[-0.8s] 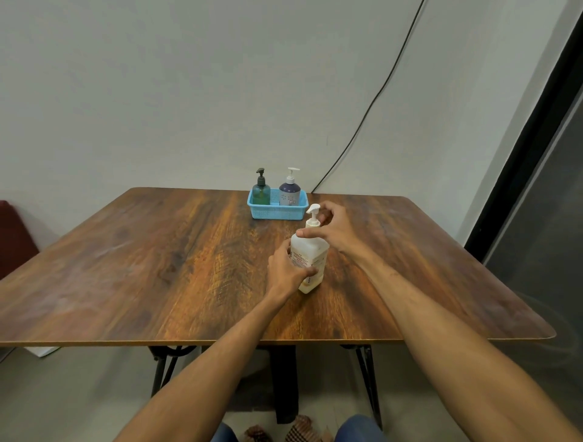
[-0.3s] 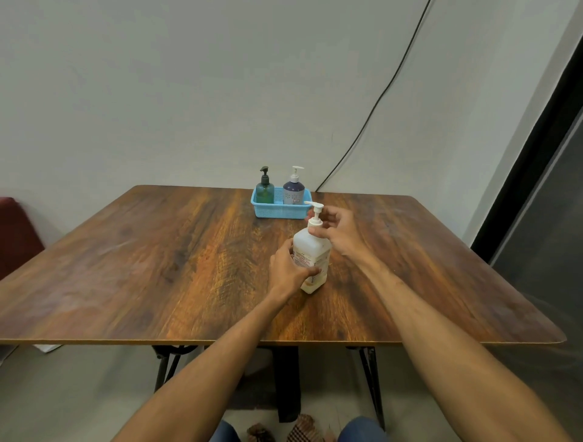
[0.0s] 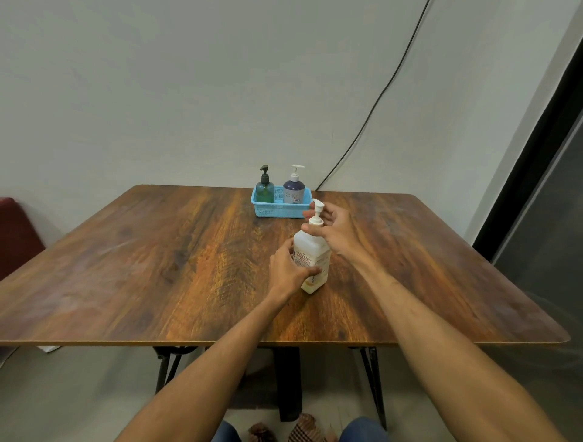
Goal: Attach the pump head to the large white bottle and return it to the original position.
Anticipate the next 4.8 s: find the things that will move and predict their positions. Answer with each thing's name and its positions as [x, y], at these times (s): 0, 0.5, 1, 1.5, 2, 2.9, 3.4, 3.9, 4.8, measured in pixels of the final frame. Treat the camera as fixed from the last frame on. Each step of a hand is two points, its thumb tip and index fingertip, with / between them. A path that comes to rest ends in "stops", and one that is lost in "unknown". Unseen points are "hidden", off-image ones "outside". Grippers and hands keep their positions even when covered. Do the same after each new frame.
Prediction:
large white bottle: [312, 260] [315, 259] [313, 259] [312, 259] [313, 260] [313, 259] [313, 259] [311, 258] [325, 206]
white pump head: [317, 212] [320, 213] [318, 213] [318, 213] [318, 213] [316, 214] [316, 215] [315, 214] [334, 166]
left hand: [321, 269]/[302, 242] [322, 270]/[302, 241] [322, 269]/[301, 241] [321, 269]/[302, 242] [322, 268]/[301, 242] [322, 269]/[303, 241] [321, 268]/[302, 241] [324, 267]/[303, 243] [322, 214]/[312, 198]
right hand: [303, 229]/[311, 209] [311, 232]/[313, 217] [300, 230]/[316, 220] [298, 229]/[317, 217] [300, 230]/[316, 214] [297, 231]/[318, 218] [307, 232]/[314, 216] [307, 228]/[312, 216] [324, 213]/[335, 195]

